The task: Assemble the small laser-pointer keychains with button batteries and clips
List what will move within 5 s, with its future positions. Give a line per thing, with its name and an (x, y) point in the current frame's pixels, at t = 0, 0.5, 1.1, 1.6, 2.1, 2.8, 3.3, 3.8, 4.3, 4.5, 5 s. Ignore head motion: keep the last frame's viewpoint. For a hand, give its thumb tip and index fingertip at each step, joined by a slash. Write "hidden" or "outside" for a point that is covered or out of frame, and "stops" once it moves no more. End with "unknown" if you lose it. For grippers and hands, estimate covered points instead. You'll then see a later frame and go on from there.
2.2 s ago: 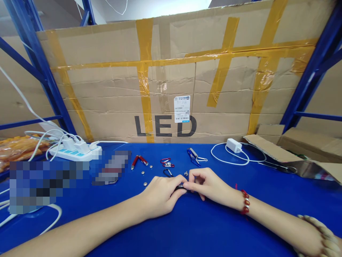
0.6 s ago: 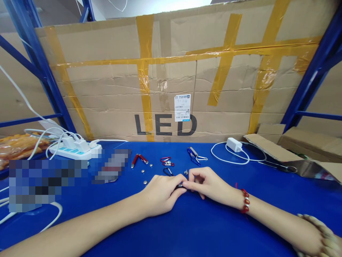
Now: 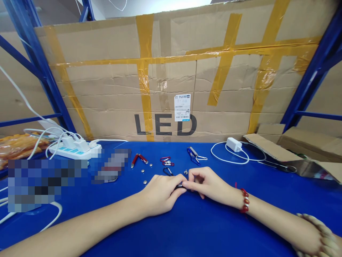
black laser pointer with silver end: (179, 186) (178, 179) (178, 176) (180, 180) (181, 181) (179, 182) stops
left hand: (183, 188)/(184, 188) (182, 182)/(186, 180) (181, 178)/(183, 177) (181, 181)/(185, 182) (180, 183)/(184, 184) (182, 185)/(183, 185) (183, 186)/(186, 180) (184, 185)/(190, 179) (183, 185)/(188, 183) stops
right hand: (182, 183)/(194, 189) (182, 178)/(189, 182) (184, 178)/(184, 172) (186, 181)/(189, 184) (185, 184)/(192, 186) (182, 182)/(193, 184) (182, 180)/(194, 185) stops

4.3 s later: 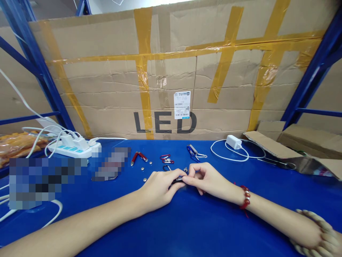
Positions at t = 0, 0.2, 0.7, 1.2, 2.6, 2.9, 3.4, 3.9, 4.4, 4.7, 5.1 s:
left hand: (182, 183)/(188, 180) (183, 183)/(187, 181) (183, 183)/(186, 182) (183, 183)/(186, 183) (185, 188)/(188, 189) (185, 186)/(187, 188) (183, 187)/(186, 190) (180, 178)/(183, 180) (180, 176)/(184, 176) (180, 175)/(182, 177) (180, 177)/(184, 181)
right hand: (182, 179)/(192, 183) (181, 178)/(193, 184) (181, 179)/(193, 185) (182, 179)/(194, 186) (182, 183)/(196, 189) (181, 182)/(196, 189) (179, 182)/(196, 190) (180, 176)/(185, 182) (183, 179)/(184, 176) (184, 177)/(185, 176) (183, 177)/(189, 178)

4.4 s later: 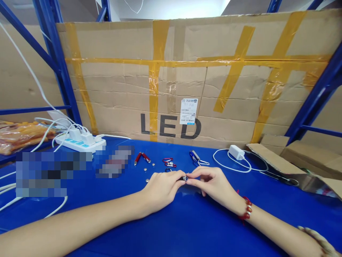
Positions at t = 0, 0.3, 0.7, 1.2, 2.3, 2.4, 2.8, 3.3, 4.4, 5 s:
black laser pointer with silver end: (183, 178) (182, 178) (184, 180) (184, 184) (186, 187) (186, 186) (183, 180) (182, 180) stops
left hand: (183, 180)/(187, 180) (184, 179)/(185, 181) (183, 181)/(187, 186) (183, 186)/(189, 190) (188, 189)/(191, 192) (188, 188)/(191, 189) (186, 184)/(191, 179) (185, 183)/(189, 179) stops
right hand: (187, 183)/(187, 181) (187, 181)/(189, 181) (187, 181)/(193, 183) (187, 186)/(193, 190) (188, 178)/(202, 196) (187, 178)/(202, 194) (189, 176)/(196, 188) (187, 178)/(193, 185) (186, 180)/(192, 186) (186, 182)/(193, 188)

